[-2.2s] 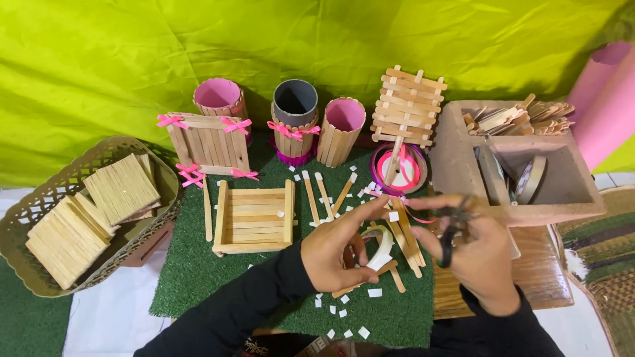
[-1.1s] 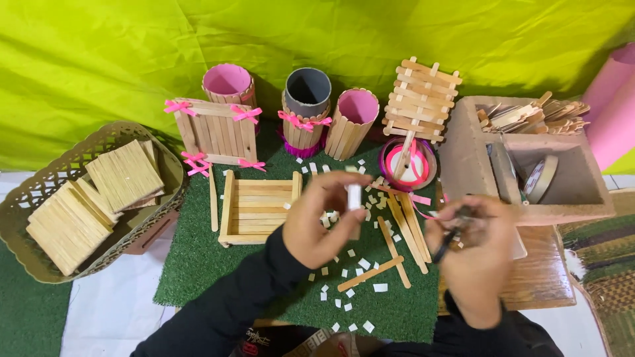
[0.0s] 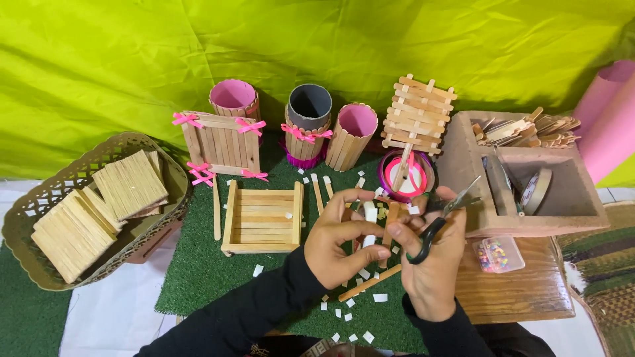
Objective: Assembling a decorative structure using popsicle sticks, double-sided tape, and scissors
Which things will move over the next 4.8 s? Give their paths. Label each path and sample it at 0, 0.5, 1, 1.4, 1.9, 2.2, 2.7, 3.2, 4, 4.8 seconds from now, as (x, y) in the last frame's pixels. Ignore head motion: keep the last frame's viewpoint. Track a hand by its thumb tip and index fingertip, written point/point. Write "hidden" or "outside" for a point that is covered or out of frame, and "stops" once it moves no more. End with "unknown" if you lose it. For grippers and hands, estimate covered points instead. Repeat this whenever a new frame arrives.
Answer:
black-handled scissors: (440, 220) (460, 214) (447, 206) (435, 212) (427, 217) (438, 214) (441, 211) (408, 222) (406, 247) (412, 248)
white double-sided tape roll: (367, 226) (355, 230) (356, 233) (356, 233) (354, 230) (357, 231) (360, 229) (356, 233) (366, 231) (367, 229)
wooden popsicle stick: (389, 234) (373, 231) (373, 233) (372, 235) (370, 237) (374, 243) (399, 253) (383, 249) stops
left hand: (385, 253)/(385, 238) (366, 245)/(365, 242) (367, 249)/(364, 246) (367, 252)/(363, 250) (364, 254)/(361, 253) (365, 258)/(362, 258) (371, 231)/(362, 196) (373, 231)/(370, 216) (365, 253)/(372, 200) (364, 250)/(369, 195)
right hand: (393, 233)/(439, 192) (406, 227)/(448, 169) (399, 221)/(437, 172) (396, 221)/(437, 179) (388, 225)/(445, 185) (396, 230)/(423, 173) (411, 217)/(428, 184) (398, 234)/(412, 187) (401, 283)/(405, 238) (417, 264)/(418, 237)

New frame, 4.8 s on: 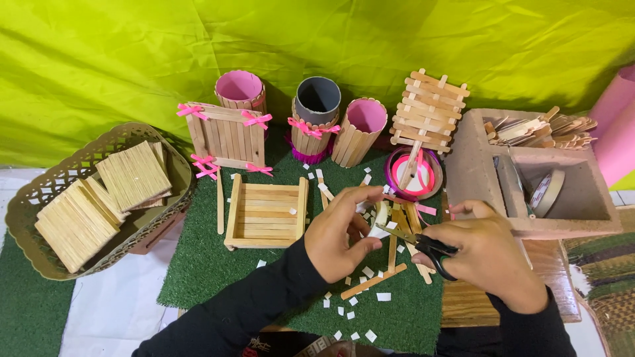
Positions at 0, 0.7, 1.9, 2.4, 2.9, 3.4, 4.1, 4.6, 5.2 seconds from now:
black-handled scissors: (421, 245) (409, 256) (396, 223) (448, 185) (444, 179) (457, 188) (436, 169) stops
white double-sided tape roll: (375, 224) (365, 243) stops
wooden popsicle stick: (392, 248) (392, 248) (392, 248) (399, 190) (396, 176) (421, 217) (421, 226) (400, 208) (366, 177)
left hand: (372, 247)/(380, 190) (376, 251)/(382, 241) (358, 211)/(368, 199) (387, 242)/(371, 180) (380, 215)/(373, 158) (384, 238)/(392, 159) (381, 243)/(402, 176) (375, 219)/(396, 170) (363, 194)/(366, 184)
right hand: (425, 262)/(427, 234) (406, 280)/(415, 249) (409, 248)/(408, 218) (398, 190)/(425, 176) (402, 158)/(445, 147) (420, 171)/(439, 155) (411, 187)/(422, 154) (411, 184)/(423, 158) (397, 190)/(418, 160)

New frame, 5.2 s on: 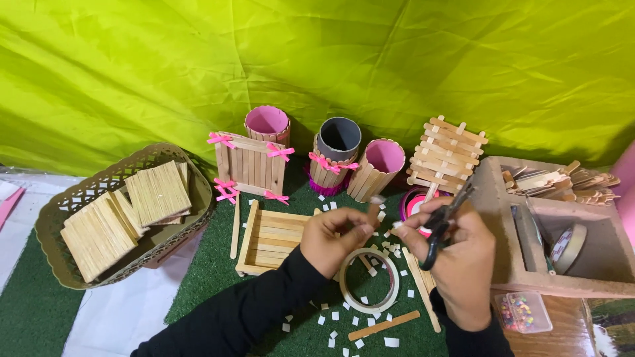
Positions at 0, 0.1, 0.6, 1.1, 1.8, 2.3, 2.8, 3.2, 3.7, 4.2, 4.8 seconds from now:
black-handled scissors: (444, 218) (424, 222) (406, 218) (402, 220) (404, 216) (406, 223) (426, 236) (435, 282) (427, 286) (427, 282) (423, 300)
white double-sided tape roll: (369, 281) (369, 281) (369, 281) (369, 281) (369, 281) (372, 273) (379, 255) (382, 263) (384, 259) (385, 255) (371, 277)
wooden popsicle stick: (372, 218) (357, 198) (349, 195) (350, 197) (352, 199) (375, 224) (371, 219) stops
left hand: (368, 234)/(371, 224) (362, 226)/(364, 220) (357, 222)/(360, 219) (358, 224)/(360, 220) (366, 226)/(364, 222) (385, 308)/(386, 281) (380, 272)/(396, 247) (385, 275)/(397, 257) (382, 278)/(395, 260) (380, 277)/(384, 244) (380, 273)/(388, 264)
right hand: (401, 235)/(422, 207) (387, 236)/(405, 211) (374, 236)/(390, 213) (372, 236)/(388, 213) (370, 233)/(389, 210) (405, 246)/(406, 225) (405, 251)/(415, 215) (428, 321)/(432, 269) (418, 317)/(425, 270) (423, 309)/(432, 275) (423, 322)/(429, 290)

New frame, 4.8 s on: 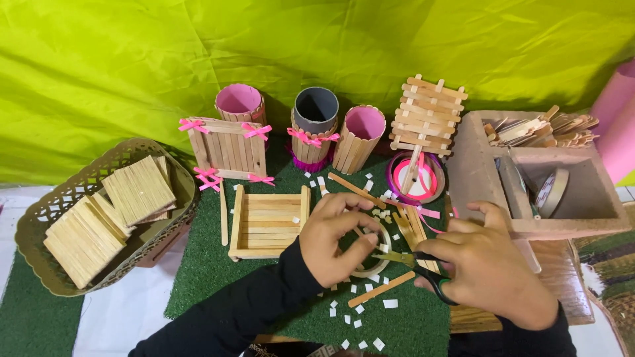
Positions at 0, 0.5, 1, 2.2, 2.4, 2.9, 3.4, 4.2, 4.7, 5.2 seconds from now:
black-handled scissors: (417, 264) (412, 268) (408, 258) (525, 269) (545, 301) (528, 280) (424, 185) (405, 187) (396, 191) (403, 184)
wooden popsicle stick: hidden hidden hidden (411, 210) (423, 208) (437, 222) (368, 225) (357, 225) (359, 223) (363, 221)
left hand: (369, 242)/(377, 233) (375, 249)/(378, 249) (364, 233)/(372, 236) (388, 235)/(405, 227) (410, 226)/(409, 224) (407, 233)/(404, 233) (339, 255)/(364, 233) (335, 249)/(356, 230) (335, 249)/(358, 231) (335, 247)/(353, 242)
right hand: (418, 285)/(422, 253) (407, 301)/(416, 264) (397, 301)/(421, 275) (469, 265)/(504, 247) (492, 291)/(517, 279) (479, 279)/(506, 256) (402, 209)/(407, 184) (388, 207)/(391, 184) (384, 207)/(391, 180) (386, 204)/(401, 173)

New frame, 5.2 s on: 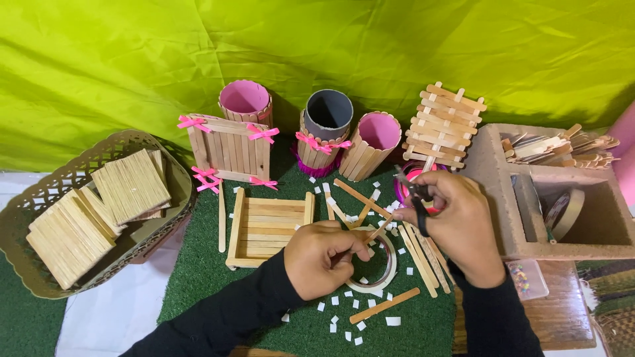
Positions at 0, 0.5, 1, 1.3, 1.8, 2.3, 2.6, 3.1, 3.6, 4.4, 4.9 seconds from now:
black-handled scissors: (415, 198) (451, 188) (389, 284) (427, 274) (441, 245) (444, 236) (438, 237) (460, 251) (416, 258) stops
white double-sided tape roll: (368, 262) (368, 262) (365, 256) (380, 257) (365, 244) (372, 237) (371, 246) (361, 240) stops
wooden popsicle stick: (371, 236) (378, 219) (357, 172) (379, 190) (361, 189) (386, 216) (393, 215) (374, 197) (373, 210) (384, 221) (387, 224)
left hand: (341, 262)/(361, 259) (351, 241)/(355, 237) (342, 234)/(354, 197) (376, 293)/(374, 215) (354, 259)/(359, 216) (367, 271)/(380, 241) (371, 277)/(381, 242) (358, 266)/(365, 227) (357, 274)/(365, 237) (360, 280)/(369, 248) (363, 282)/(371, 251)
right hand: (395, 218)/(413, 186) (415, 204)/(430, 177) (393, 288)/(387, 265) (394, 287)/(398, 265) (397, 256)/(409, 221) (404, 241)/(427, 215) (401, 243)/(418, 216) (401, 241)/(439, 217) (396, 299)/(396, 238) (407, 306)/(404, 247) (408, 306)/(402, 252)

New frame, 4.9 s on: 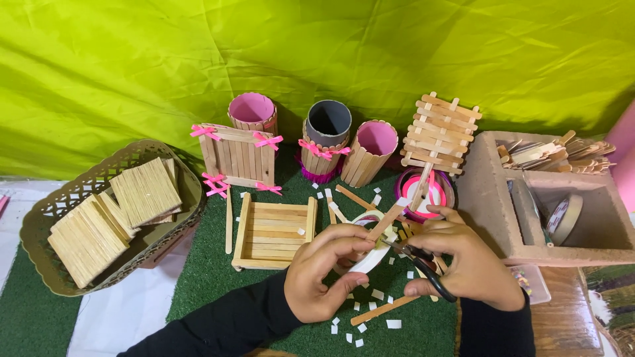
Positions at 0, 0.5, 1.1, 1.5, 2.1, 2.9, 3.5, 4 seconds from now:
black-handled scissors: (417, 261) (416, 259) (438, 291) (408, 301) (420, 235) (419, 199) (447, 168) (430, 183)
white double-sided tape roll: (364, 245) (366, 245) (371, 265) (382, 265) stops
wooden popsicle stick: (385, 222) (383, 218) (387, 220) (386, 207) (381, 95) (392, 97) (381, 119) (383, 150)
left hand: (362, 278)/(369, 247) (360, 275)/(367, 244) (367, 283)/(371, 240) (365, 285)/(376, 232) (377, 205)/(374, 133) (378, 208)/(399, 126) (370, 224)/(390, 151) (365, 231)/(384, 175)
right hand: (408, 306)/(403, 254) (409, 302)/(408, 259) (423, 334)/(417, 282) (406, 341)/(405, 305) (411, 291)/(411, 216) (437, 188)/(424, 172) (411, 197)/(424, 164) (402, 205)/(413, 179)

